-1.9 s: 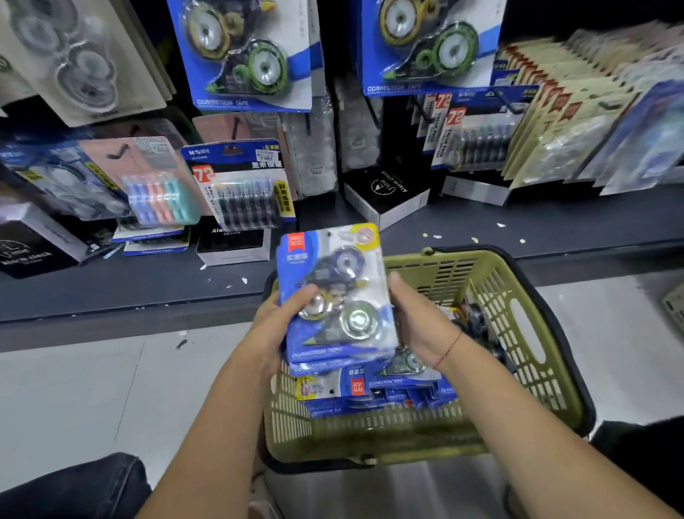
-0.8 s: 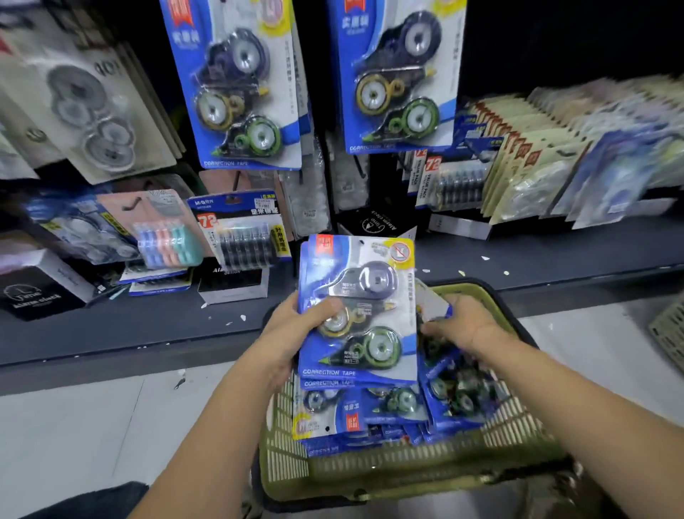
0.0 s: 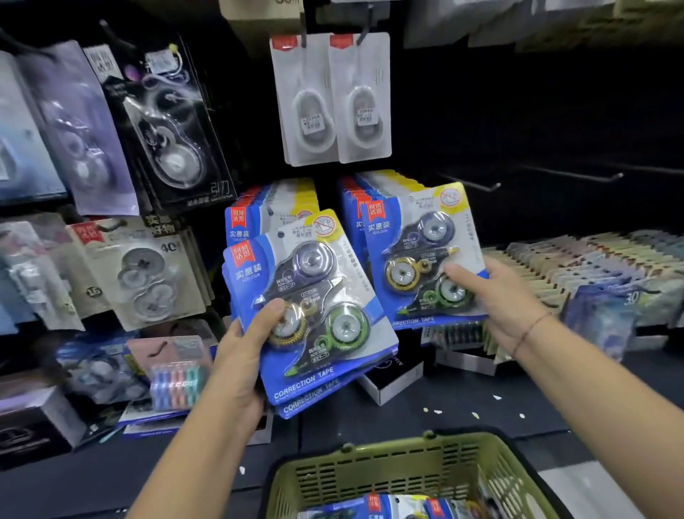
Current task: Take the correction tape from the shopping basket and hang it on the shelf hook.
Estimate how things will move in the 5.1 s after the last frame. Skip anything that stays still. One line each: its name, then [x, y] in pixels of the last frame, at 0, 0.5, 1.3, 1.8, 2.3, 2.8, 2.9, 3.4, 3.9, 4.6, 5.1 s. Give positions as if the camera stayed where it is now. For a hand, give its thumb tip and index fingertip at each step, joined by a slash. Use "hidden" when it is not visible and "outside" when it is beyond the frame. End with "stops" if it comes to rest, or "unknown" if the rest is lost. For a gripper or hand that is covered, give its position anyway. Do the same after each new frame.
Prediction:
blue correction tape pack: [424, 257] [403, 255] [433, 209] stops
blue correction tape pack: [312, 305] [304, 306] [327, 319] [476, 291] [572, 192] [624, 203] [605, 206] [476, 199] [499, 177] stops
blue correction tape pack: [326, 394] [324, 392] [345, 405] [369, 321] [393, 240] [437, 256] [444, 259] [435, 258] [451, 260] [515, 265] [539, 230]
blue correction tape pack: hidden hidden hidden hidden hidden hidden hidden hidden [387, 236] [421, 295] [426, 285]
left hand: [281, 310]/[285, 296] [284, 311]/[285, 299] [311, 318]/[307, 301] [406, 320]/[384, 294] [380, 250]/[364, 228] [424, 264]/[388, 245] [434, 270]/[400, 253] [421, 272]/[397, 256] [442, 287]/[408, 266] [406, 287]/[401, 277] [382, 279]/[387, 274]
right hand: [442, 267]/[439, 259] [419, 262]/[419, 258] [435, 289]/[452, 286] [450, 333]/[461, 302] [542, 250]/[530, 239] [511, 246]/[508, 249] [500, 239]/[498, 245] [444, 209]/[455, 225] [457, 200]/[468, 200] [502, 272]/[496, 263] [530, 231]/[535, 230]

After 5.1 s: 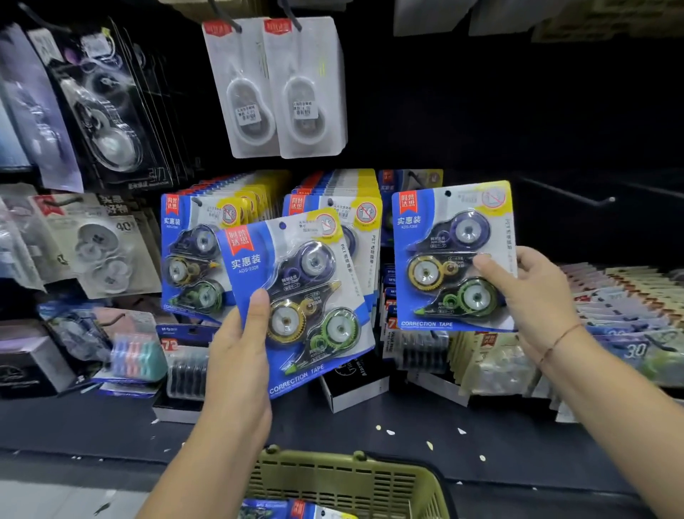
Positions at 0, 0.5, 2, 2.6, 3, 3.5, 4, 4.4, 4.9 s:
blue correction tape pack: [455, 257] [423, 227] [415, 180] [415, 180] hidden hidden hidden hidden hidden
blue correction tape pack: [299, 302] [306, 290] [475, 252] [430, 234] [412, 212] [432, 283] stops
olive green shopping basket: [342, 490] [342, 490] [342, 490] [342, 490] [342, 490] outside outside outside outside
left hand: [259, 288]/[278, 283] [266, 287]/[282, 274] [372, 253]/[352, 204] [375, 258]/[354, 208] [376, 260]/[355, 209] [189, 489]/[153, 499] outside outside outside
right hand: [474, 255]/[481, 255] [435, 225]/[438, 235] [475, 258]/[483, 256] [445, 232]/[448, 235] [426, 209]/[441, 221] [403, 408]/[412, 402] outside outside outside

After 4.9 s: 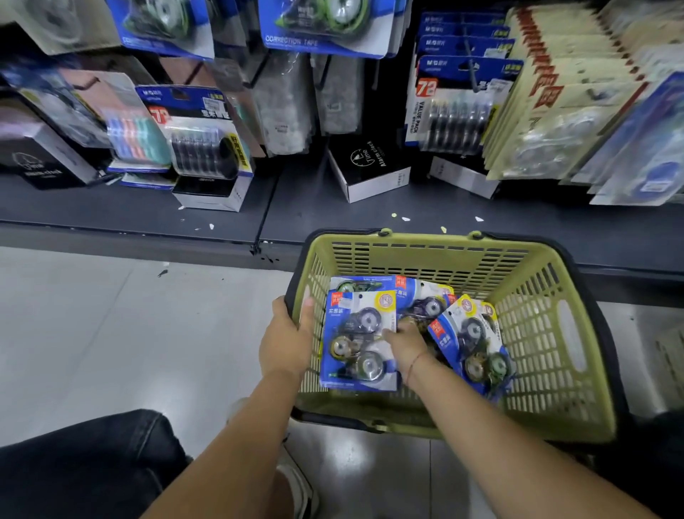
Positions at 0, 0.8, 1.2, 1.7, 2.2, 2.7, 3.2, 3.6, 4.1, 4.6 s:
blue correction tape pack: hidden hidden hidden [450, 354] [450, 354] [450, 354] [450, 354] [450, 354] [450, 354] [439, 306]
blue correction tape pack: [476, 348] [476, 348] [476, 348] [476, 348] [476, 348] [467, 358] [471, 232] [388, 272] [344, 261] [350, 267]
blue correction tape pack: hidden [440, 347] [484, 293] [460, 234] [389, 271] [370, 290] [367, 277] [328, 244] hidden hidden
blue correction tape pack: hidden hidden [449, 382] [377, 240] [348, 196] [332, 225] [322, 218] hidden hidden hidden
left hand: [307, 299]/[297, 308] [367, 249]/[362, 242] [404, 308]/[424, 319] [373, 278]/[385, 254] [379, 265]/[375, 264] [359, 286]/[357, 283] [358, 278]/[356, 275] [388, 282]/[372, 273] [340, 264]/[329, 262] [347, 270]/[331, 269]
right hand: [380, 335]/[382, 331] [451, 312]/[454, 314] [512, 258]/[497, 258] [487, 246]/[470, 245] [431, 259]/[435, 258] [463, 361]/[487, 330] [489, 225]/[472, 223] [396, 268]/[405, 251] [448, 336]/[479, 327] [413, 330]/[447, 323]

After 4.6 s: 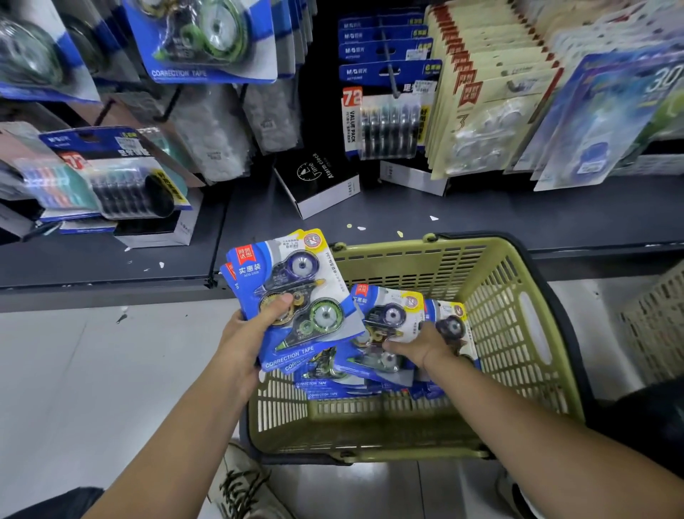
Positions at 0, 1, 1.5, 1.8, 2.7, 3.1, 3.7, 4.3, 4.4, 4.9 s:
blue correction tape pack: [379, 334] outside outside outside outside stops
blue correction tape pack: [296, 296] [242, 112] hidden hidden hidden hidden hidden hidden hidden outside
left hand: [292, 300]/[284, 297] [306, 219]/[280, 177] [173, 130]/[210, 109] [126, 12]/[159, 14] [160, 6]/outside [165, 20]/[169, 4] [137, 35]/[144, 11] [89, 15]/outside [93, 10]/outside [127, 6]/outside
right hand: [383, 342]/[418, 327] outside outside outside outside outside outside outside outside outside

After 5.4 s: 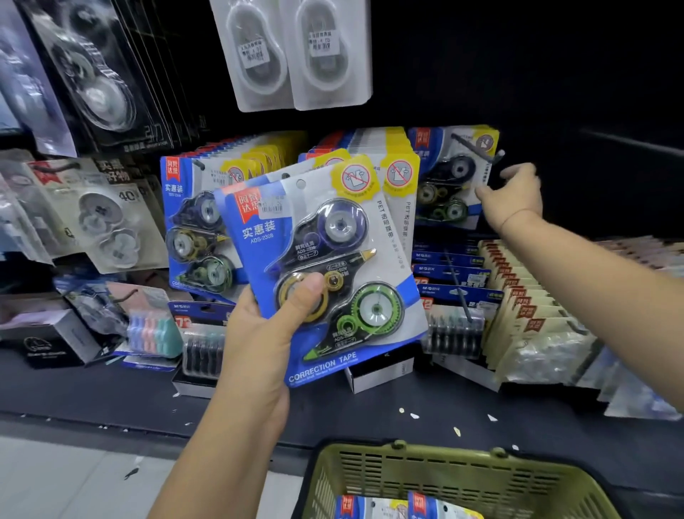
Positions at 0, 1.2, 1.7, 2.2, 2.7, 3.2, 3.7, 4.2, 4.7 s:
blue correction tape pack: [326, 270] [514, 235] [474, 206] [455, 181] [505, 131] [505, 131] [505, 131] hidden hidden
blue correction tape pack: [227, 214] [292, 274] [307, 272] [321, 259] [451, 310] [501, 230] [463, 211] [451, 183] [446, 175]
left hand: [321, 290]/[311, 265] [264, 279]/[269, 277] [279, 281]/[281, 268] [293, 271]/[296, 259] [442, 331]/[437, 306] [406, 220]/[376, 161] [407, 225]/[377, 164] [407, 229]/[376, 169] outside
right hand: [480, 181]/[505, 173] [532, 230]/[553, 226] [494, 201]/[503, 204] [474, 189]/[505, 196] [496, 302]/[485, 285] [539, 215]/[556, 214] [488, 201]/[494, 208] [476, 188]/[493, 201] [480, 485]/[492, 511]

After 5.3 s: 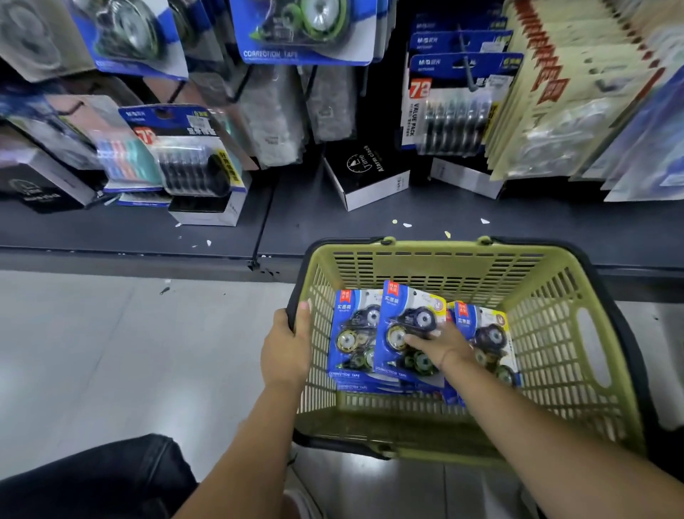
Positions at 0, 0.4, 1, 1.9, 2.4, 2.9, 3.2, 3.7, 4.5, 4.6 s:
blue correction tape pack: [411, 334] [375, 336] [362, 329] [365, 328] [440, 267] outside outside outside outside outside
stack of blue correction tape packs: [355, 340] [355, 340] [355, 340] [339, 356] hidden hidden hidden hidden outside outside
left hand: [301, 303]/[301, 323] [303, 301]/[301, 321] [305, 302]/[303, 321] [306, 301]/[302, 320] [355, 239]/[368, 240] [428, 4]/[454, 14] outside outside outside outside
right hand: [401, 334]/[436, 329] [371, 340]/[407, 315] [360, 327]/[385, 324] [358, 333]/[371, 333] [445, 293]/[424, 269] [619, 1]/outside outside outside outside outside

